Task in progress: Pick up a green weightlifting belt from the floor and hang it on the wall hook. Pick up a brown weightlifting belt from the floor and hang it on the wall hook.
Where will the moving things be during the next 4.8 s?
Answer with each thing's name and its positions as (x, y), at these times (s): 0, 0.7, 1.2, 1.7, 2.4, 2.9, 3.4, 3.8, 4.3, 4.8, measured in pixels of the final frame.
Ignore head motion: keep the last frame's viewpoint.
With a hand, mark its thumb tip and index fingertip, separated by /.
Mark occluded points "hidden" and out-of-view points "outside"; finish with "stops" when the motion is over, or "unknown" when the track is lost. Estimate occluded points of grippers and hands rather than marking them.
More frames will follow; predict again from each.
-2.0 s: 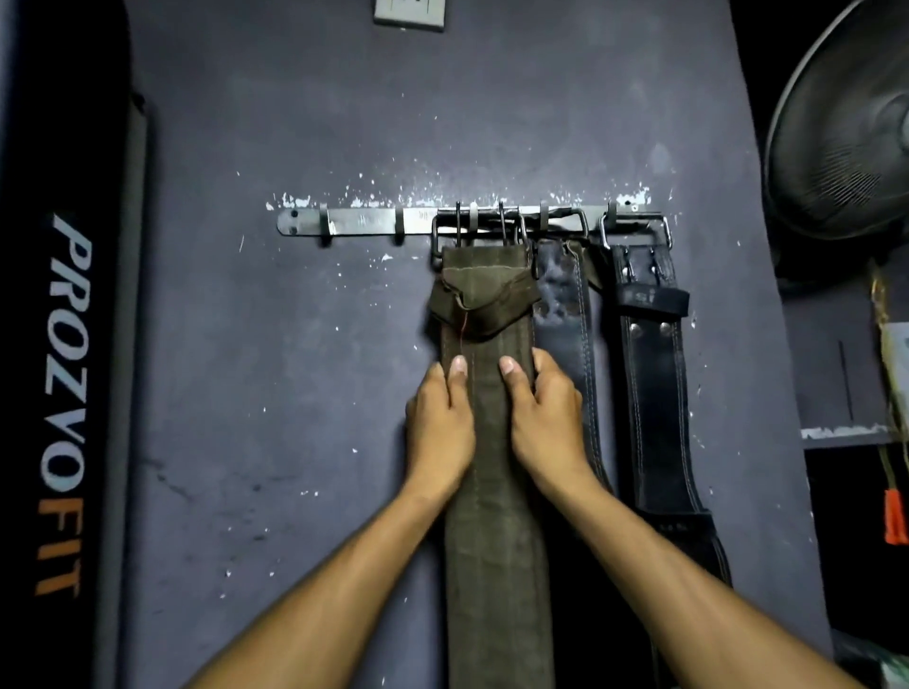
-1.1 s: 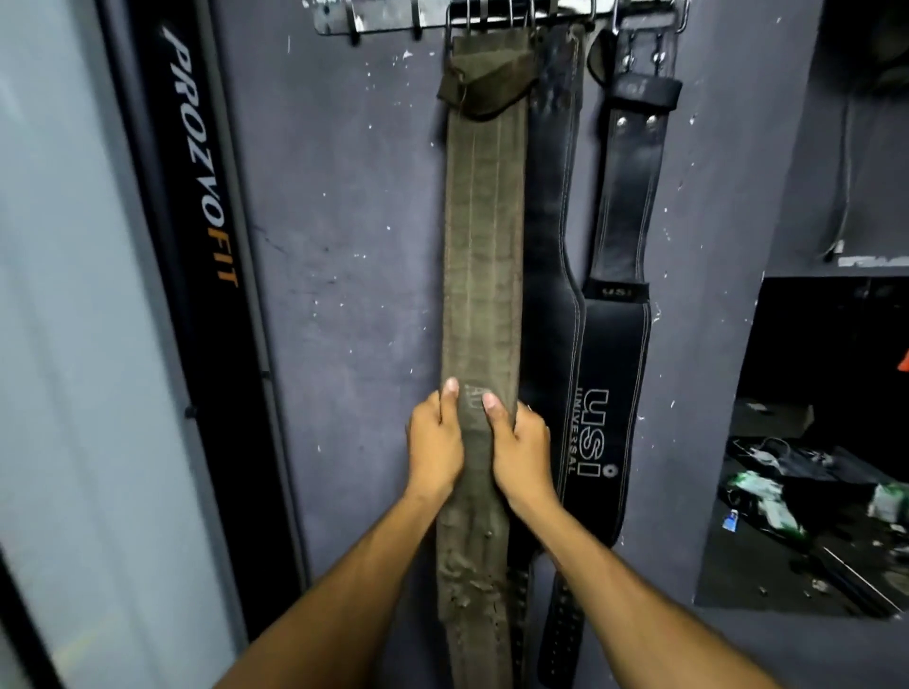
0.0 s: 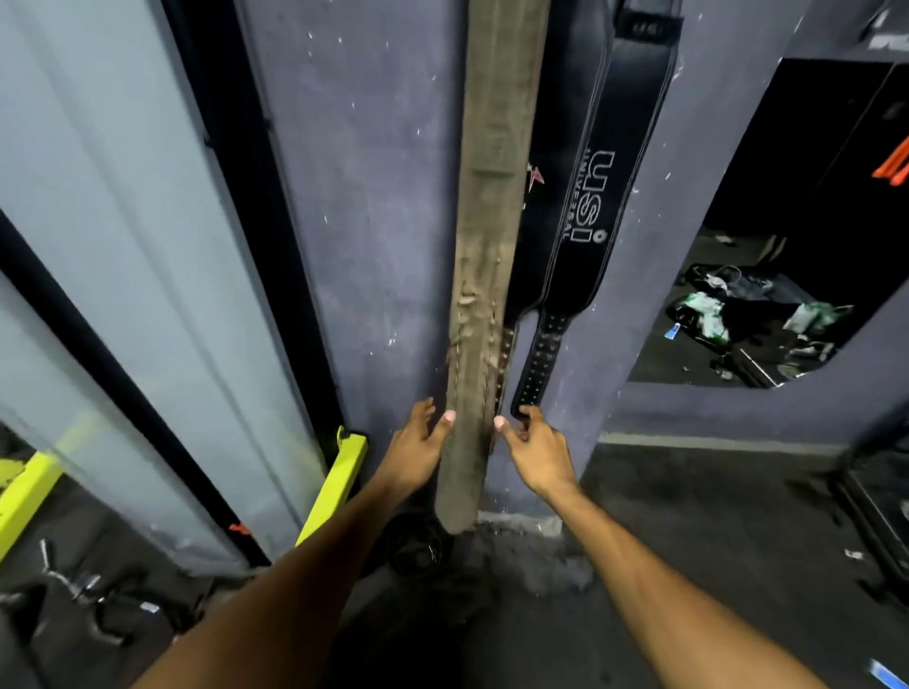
brown weightlifting belt: (419, 547) (419, 547) (419, 547) (418, 550) (450, 522) (476, 432) (522, 395) (533, 305) (531, 242) (550, 211)
left hand: (450, 412)/(435, 402) (426, 488)/(416, 492) (413, 541)/(408, 538) (401, 547)/(399, 556) (428, 500)/(439, 500) (456, 381)/(459, 382) (506, 228)/(503, 186) (549, 101)/(538, 143) (542, 132)/(543, 143) (541, 251)/(545, 238)
right hand: (498, 414)/(516, 410) (465, 466)/(474, 465) (434, 537)/(437, 539) (413, 543)/(412, 556) (451, 493)/(461, 490) (480, 378)/(486, 359) (537, 220)/(562, 177) outside outside outside

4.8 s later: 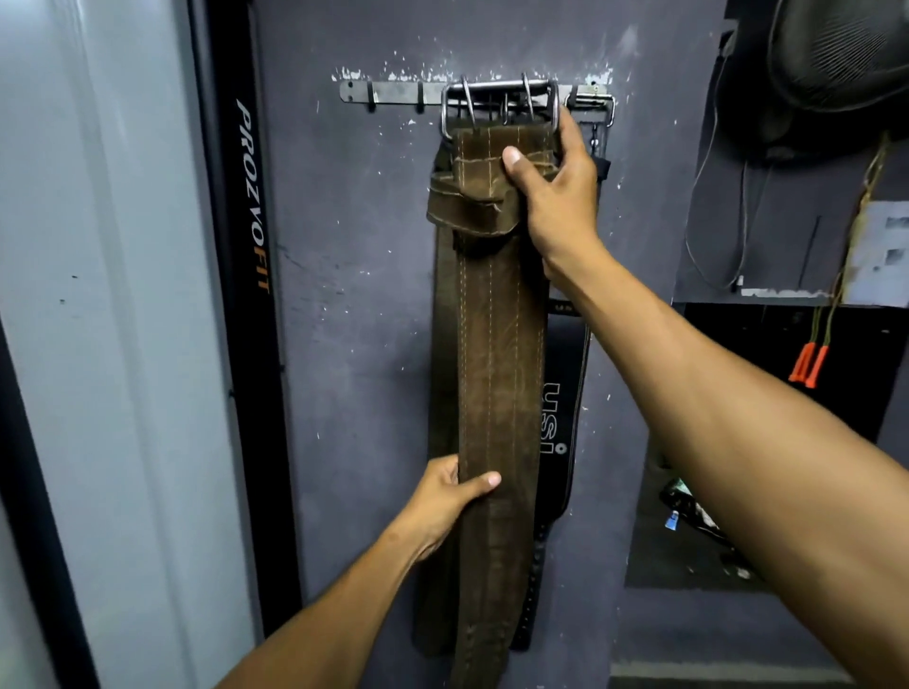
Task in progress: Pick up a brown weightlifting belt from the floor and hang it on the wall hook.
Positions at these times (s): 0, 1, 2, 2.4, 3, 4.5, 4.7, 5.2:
brown weightlifting belt: (500, 455) (514, 553) (508, 503) (517, 553) (473, 424) (421, 349) (420, 361) (423, 369)
left hand: (500, 480)/(503, 467) (490, 266)/(500, 274) (489, 179)/(505, 189) (535, 270)/(541, 279) (436, 216)/(441, 249) (398, 198)/(411, 205) (405, 266)/(417, 271) (403, 360)/(416, 359)
right hand: (507, 159)/(552, 114) (536, 324)/(547, 292) (511, 535)/(504, 519) (596, 274)/(554, 290) (483, 223)/(486, 227) (419, 208)/(429, 196) (426, 267)/(423, 278) (411, 353)/(409, 350)

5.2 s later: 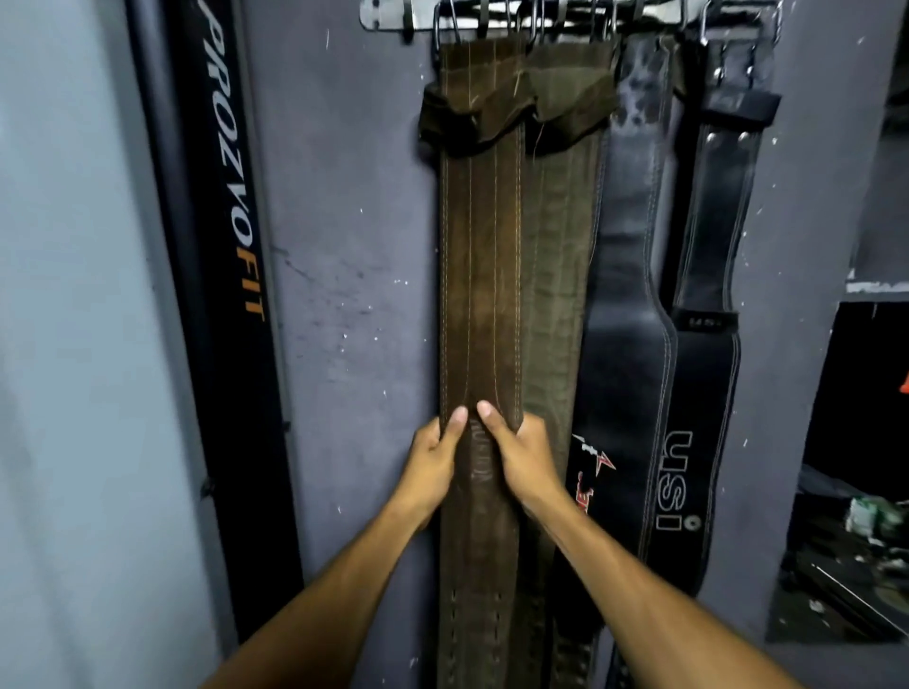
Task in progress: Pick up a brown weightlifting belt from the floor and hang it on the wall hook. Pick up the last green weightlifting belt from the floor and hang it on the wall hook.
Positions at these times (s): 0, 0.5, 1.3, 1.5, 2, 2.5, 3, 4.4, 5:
brown weightlifting belt: (480, 412) (478, 426) (479, 553) (484, 424) stops
left hand: (463, 408)/(482, 405) (475, 591)/(479, 566) outside outside outside outside outside outside (606, 652)/(659, 671)
right hand: (479, 399)/(471, 392) (476, 571)/(474, 546) outside outside outside outside outside outside outside/(725, 684)

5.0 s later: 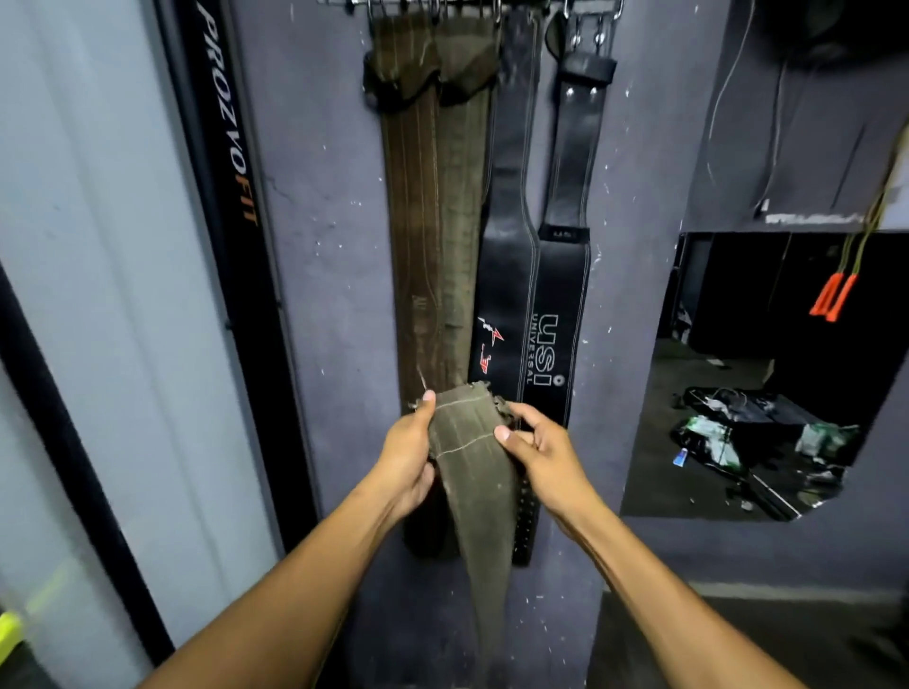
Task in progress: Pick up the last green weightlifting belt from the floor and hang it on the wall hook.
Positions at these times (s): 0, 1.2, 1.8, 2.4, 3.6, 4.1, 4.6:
green weightlifting belt without keeper loop: (480, 511) (484, 445) (501, 412) (500, 424) (477, 450) (475, 440) (467, 452)
left hand: (434, 395)/(466, 410) (478, 280)/(501, 285) (515, 419)/(515, 413) (507, 433)/(502, 411) (476, 152)/(476, 165) (441, 136)/(447, 150) (445, 184)/(458, 190)
right hand: (498, 431)/(492, 410) (513, 148)/(523, 164) (546, 28)/(559, 37) (554, 87)/(559, 98) (474, 397)/(476, 382) (467, 483)/(471, 460) (480, 197)/(500, 169)

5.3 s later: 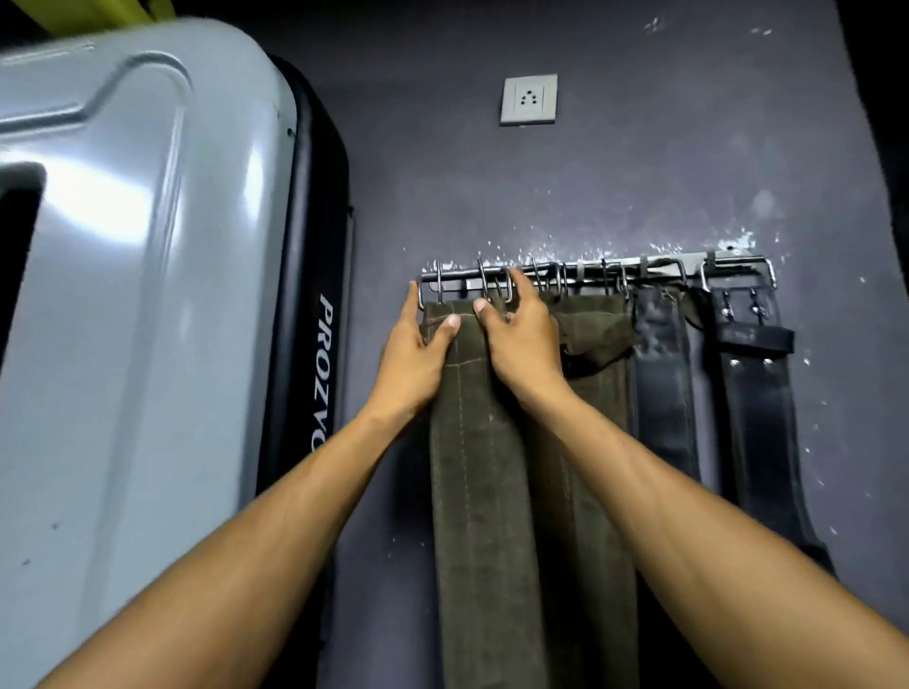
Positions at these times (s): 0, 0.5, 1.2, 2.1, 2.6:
green weightlifting belt without keeper loop: (486, 533) (461, 467) (458, 551) (470, 655) outside
left hand: (458, 319)/(419, 282) (449, 311)/(438, 289) (442, 370)/(454, 391) (445, 654)/(474, 677) outside
right hand: (481, 297)/(512, 265) (473, 298)/(495, 276) (475, 379)/(487, 363) outside outside

